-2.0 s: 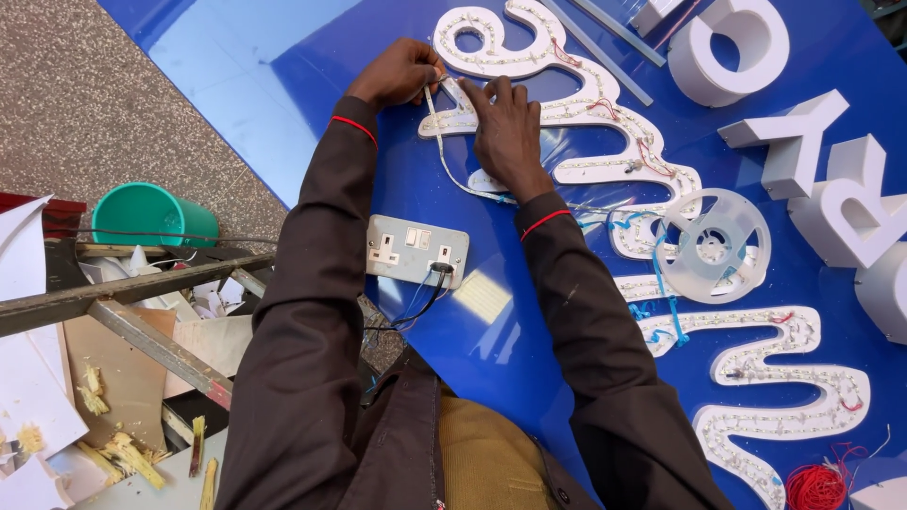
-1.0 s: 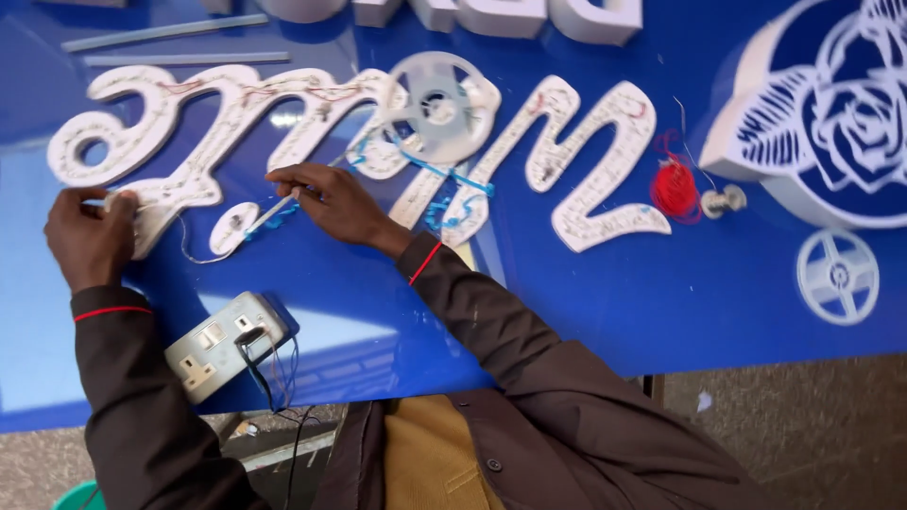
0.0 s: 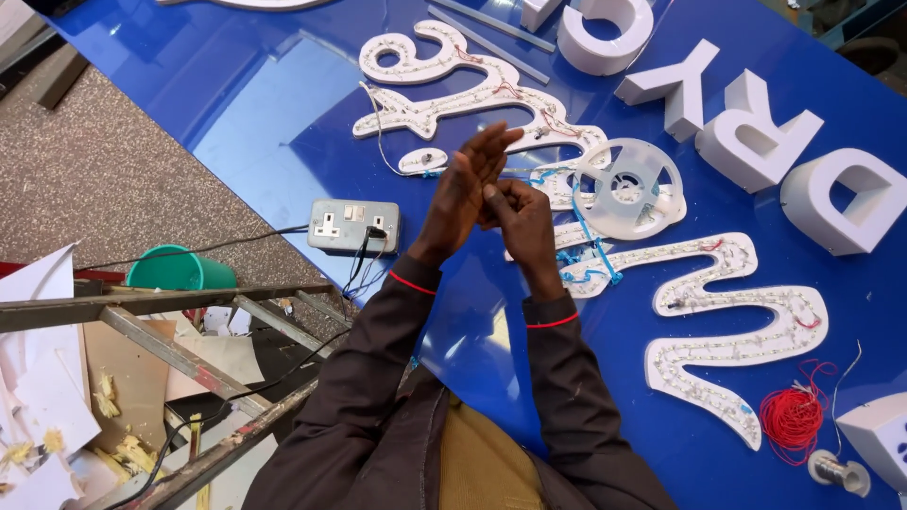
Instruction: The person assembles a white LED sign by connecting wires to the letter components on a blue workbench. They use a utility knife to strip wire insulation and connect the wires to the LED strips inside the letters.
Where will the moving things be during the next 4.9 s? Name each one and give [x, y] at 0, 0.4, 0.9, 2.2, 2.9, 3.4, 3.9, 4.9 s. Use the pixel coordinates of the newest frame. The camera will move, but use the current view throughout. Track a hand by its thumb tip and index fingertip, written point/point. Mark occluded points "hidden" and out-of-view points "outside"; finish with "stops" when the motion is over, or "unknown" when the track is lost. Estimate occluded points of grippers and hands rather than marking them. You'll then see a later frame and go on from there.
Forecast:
left hand: [451, 152]/[502, 118] [530, 236]/[539, 193] [522, 228]/[544, 205] [426, 184]/[476, 136] [411, 178]/[466, 142] [349, 178]/[408, 130] [372, 185]/[429, 144] [334, 184]/[395, 132]
right hand: [485, 186]/[478, 192] [499, 223]/[492, 226] [515, 220]/[505, 225] [494, 201]/[496, 205] [487, 202]/[487, 205] [481, 199]/[470, 208] [478, 209]/[470, 216] [446, 201]/[438, 202]

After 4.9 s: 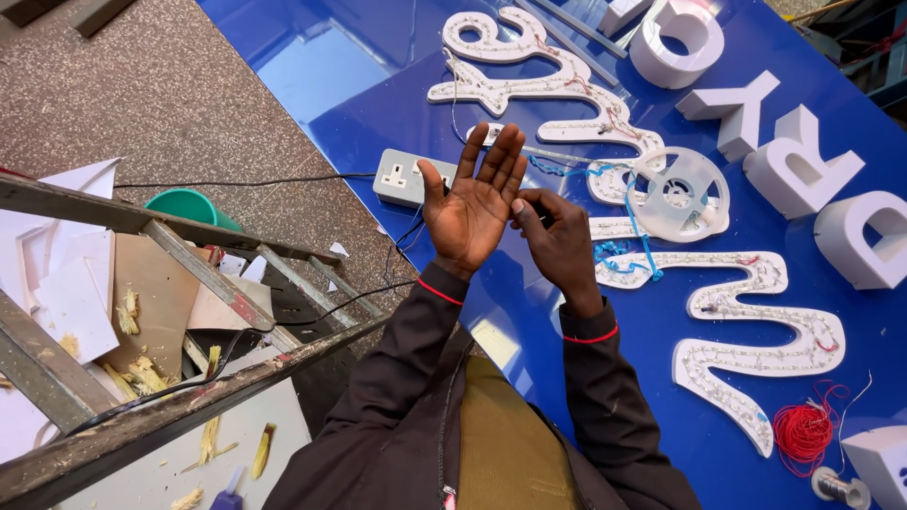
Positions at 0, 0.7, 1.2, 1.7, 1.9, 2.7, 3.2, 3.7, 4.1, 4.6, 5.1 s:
white LED strip: [462, 140] [462, 140] [462, 140] [462, 140] [462, 140] [480, 176] [476, 175] [475, 176] [474, 175] [474, 178] [475, 188]
left hand: [418, 163]/[486, 124] [422, 166]/[481, 134] [597, 239]/[613, 199] [576, 139]/[593, 131] [562, 120]/[561, 83] [468, 101]/[467, 100] [473, 99]/[462, 104] [474, 100]/[456, 106] [467, 104]/[459, 109] [469, 102]/[460, 108] [462, 107]/[464, 99]
right hand: [520, 198]/[510, 198] [488, 228]/[489, 247] [579, 200]/[541, 184] [566, 198]/[576, 148] [562, 185]/[564, 167] [491, 148]/[493, 122] [498, 132]/[482, 106] [492, 140]/[482, 111] [494, 139]/[479, 108] [494, 136]/[475, 112] [513, 83]/[559, 20]

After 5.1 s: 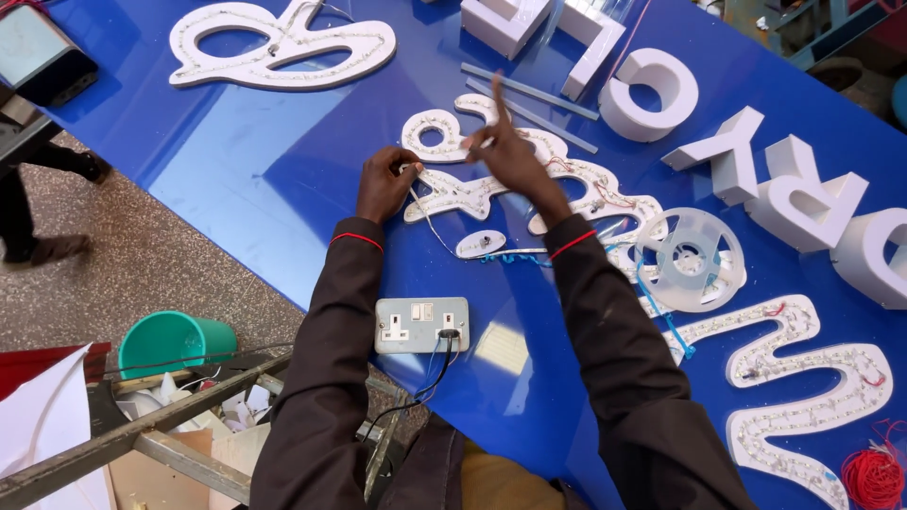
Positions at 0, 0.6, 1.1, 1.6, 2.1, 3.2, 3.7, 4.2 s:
right hand: [463, 146]/[494, 74] [430, 213]/[426, 180] [440, 196]/[425, 170] [477, 156]/[463, 147] [451, 199]/[443, 167] [447, 207]/[442, 175] [566, 163]/[548, 136] [530, 135]/[490, 115]

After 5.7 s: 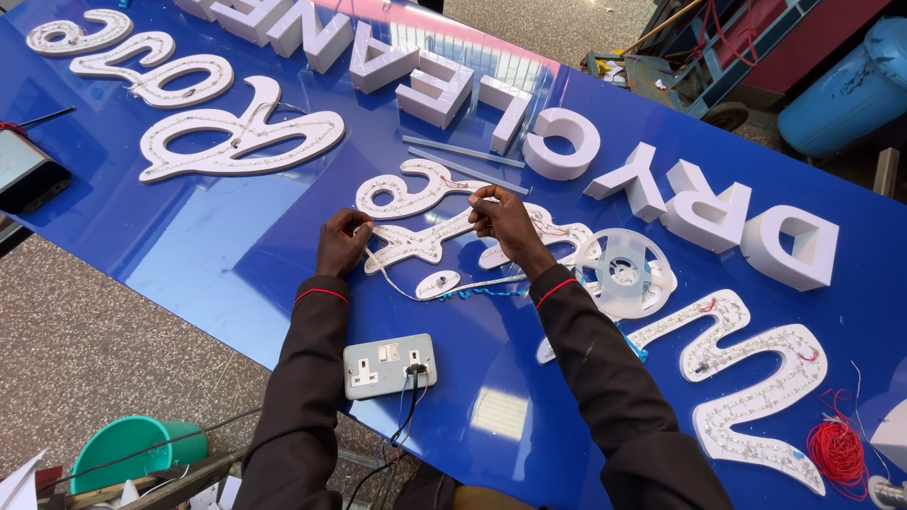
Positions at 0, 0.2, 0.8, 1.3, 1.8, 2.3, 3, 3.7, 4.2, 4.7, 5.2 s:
orange utility knife: hidden hidden hidden hidden hidden hidden hidden [458, 249] [469, 238] [429, 273] [421, 245]
right hand: [468, 197]/[476, 196] [469, 202]/[473, 202] [479, 209]/[480, 209] [479, 213]/[479, 213] [489, 217]/[483, 218] [488, 224]/[481, 223] [529, 157]/[492, 154] [458, 243]/[456, 218] [472, 245]/[463, 222] [435, 287]/[431, 253] [417, 252]/[423, 239]

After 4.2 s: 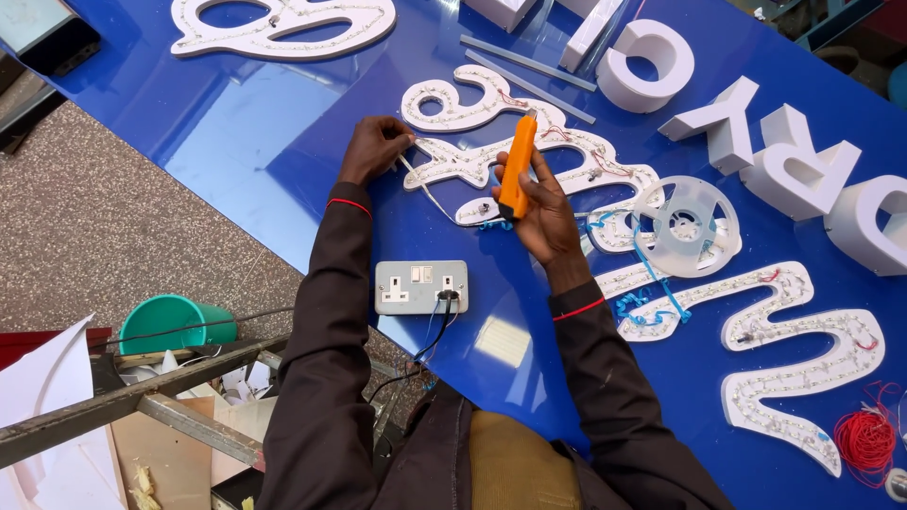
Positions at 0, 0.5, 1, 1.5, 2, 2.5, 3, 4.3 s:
white LED strip: [448, 217] [434, 201] [437, 210] [428, 205] [427, 206] [428, 206] [428, 205] [416, 192]
orange utility knife: [517, 167] [468, 201] [460, 168] [431, 171] [431, 171] [437, 161] [430, 171] [426, 162]
right hand: [520, 176]/[513, 147] [473, 218]/[473, 179] [457, 176]/[465, 162] [433, 189]/[439, 158] [430, 185]/[436, 158] [438, 176]/[440, 157] [434, 190]/[437, 168] [426, 188]/[438, 145]

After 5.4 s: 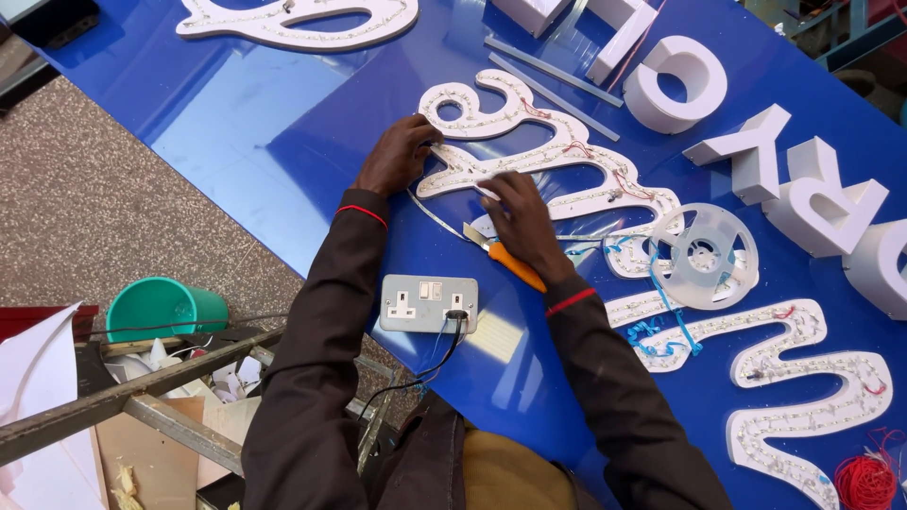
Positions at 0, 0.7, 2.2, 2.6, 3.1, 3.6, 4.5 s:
left hand: [430, 148]/[441, 143] [431, 147]/[435, 144] [424, 149]/[438, 149] [426, 148]/[438, 146] [426, 153]/[432, 142] [423, 147]/[433, 146] [411, 166]/[436, 156]
right hand: [484, 197]/[476, 183] [468, 172]/[450, 154] [467, 171]/[441, 150] [454, 159]/[441, 148] stops

